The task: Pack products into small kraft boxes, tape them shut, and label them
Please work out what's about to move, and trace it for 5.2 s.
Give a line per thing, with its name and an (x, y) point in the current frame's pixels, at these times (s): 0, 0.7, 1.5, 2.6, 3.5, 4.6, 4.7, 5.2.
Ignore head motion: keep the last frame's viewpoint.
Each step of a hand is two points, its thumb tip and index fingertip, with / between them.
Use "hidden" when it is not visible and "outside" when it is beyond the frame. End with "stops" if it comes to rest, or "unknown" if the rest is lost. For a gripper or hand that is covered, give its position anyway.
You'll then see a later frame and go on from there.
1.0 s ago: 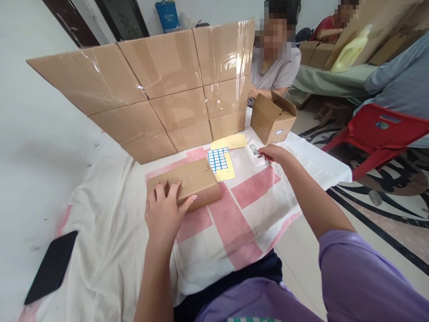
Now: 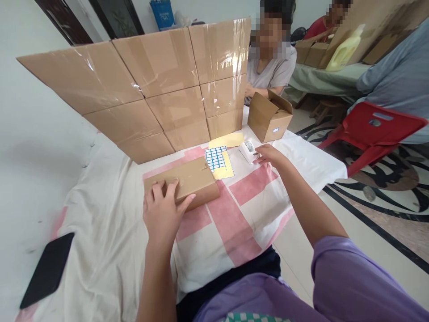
right hand: (253, 152)/(256, 150) (256, 155)/(259, 155) (255, 154)/(256, 157) (257, 157)/(262, 163) (260, 160)/(261, 165) (179, 178)/(180, 176) (180, 179)/(180, 180) (183, 179)/(184, 181)

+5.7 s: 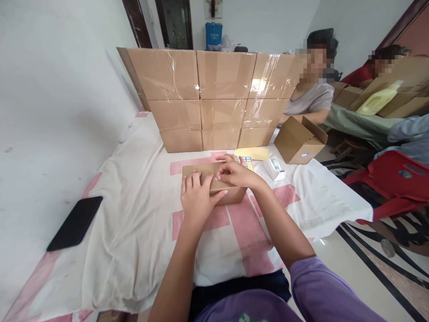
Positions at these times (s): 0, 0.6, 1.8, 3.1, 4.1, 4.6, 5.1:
right hand: (218, 178)/(219, 181) (219, 178)/(217, 178) (219, 173)/(220, 176) (219, 173)/(218, 175) (220, 170)/(216, 152) (225, 171)/(214, 171) (224, 170)/(213, 166)

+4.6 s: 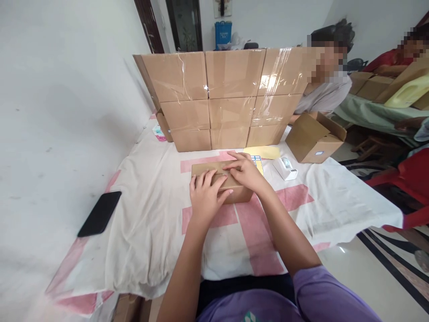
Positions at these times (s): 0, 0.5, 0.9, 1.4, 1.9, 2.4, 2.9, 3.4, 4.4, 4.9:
closed kraft box: (222, 182) (222, 182) (225, 181) (234, 174) stops
yellow sheet of blue-bordered labels: (257, 164) (257, 164) (257, 164) (257, 164) (258, 166) (275, 169) (281, 173) (270, 177) (262, 177) (262, 177)
left hand: (230, 188)/(225, 177) (230, 188)/(225, 177) (230, 188)/(228, 177) (228, 186)/(228, 176) (235, 189)/(234, 177) (244, 179)/(241, 172) (275, 166)/(272, 161) (270, 162)/(268, 164) (263, 155)/(261, 161) (259, 155)/(258, 160)
right hand: (232, 170)/(221, 170) (232, 168)/(221, 164) (233, 170)/(220, 169) (266, 157)/(266, 152) (260, 158)/(261, 160) (272, 152)/(277, 162) (275, 167)/(277, 171) (272, 168)/(277, 173) stops

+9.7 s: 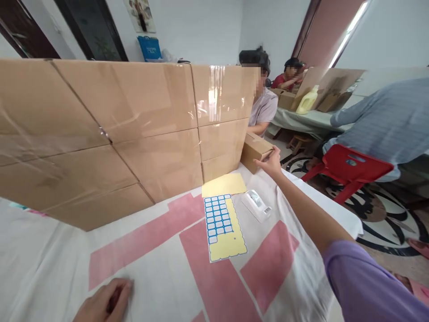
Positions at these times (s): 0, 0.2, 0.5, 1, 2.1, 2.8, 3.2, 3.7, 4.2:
open kraft box: hidden hidden (5, 198) (40, 175) hidden hidden hidden hidden outside
pink and blue wet wipes pack: (28, 209) (28, 209) (28, 209) (42, 203) outside hidden hidden hidden hidden
right hand: (254, 161)/(273, 147) (242, 158)/(256, 139) (178, 181)/(178, 161) outside unknown

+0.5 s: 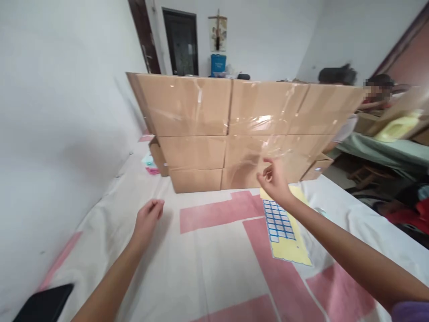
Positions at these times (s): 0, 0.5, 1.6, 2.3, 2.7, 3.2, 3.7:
open kraft box: (160, 157) (165, 148) (135, 251) hidden hidden hidden (286, 318)
pink and blue wet wipes pack: (151, 164) (153, 166) outside hidden hidden hidden hidden
left hand: (165, 201)/(161, 210) (152, 162)/(149, 159) outside unknown
right hand: (258, 177)/(261, 161) (137, 155)/(145, 141) (173, 264)/(179, 268) unknown

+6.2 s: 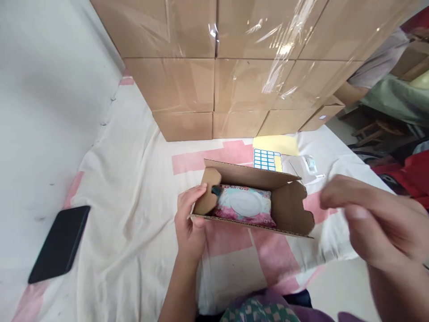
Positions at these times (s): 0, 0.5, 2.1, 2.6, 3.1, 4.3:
open kraft box: (253, 201) (254, 204) (258, 218) stops
left hand: (200, 221)/(208, 191) (203, 218)/(209, 205) (330, 194)/(328, 164) (316, 180)/(311, 153) stops
right hand: (322, 206)/(303, 207) (288, 223)/(275, 206) (311, 161)/(309, 161) (322, 178)/(327, 182) (318, 185)/(322, 193) (329, 199)/(333, 204)

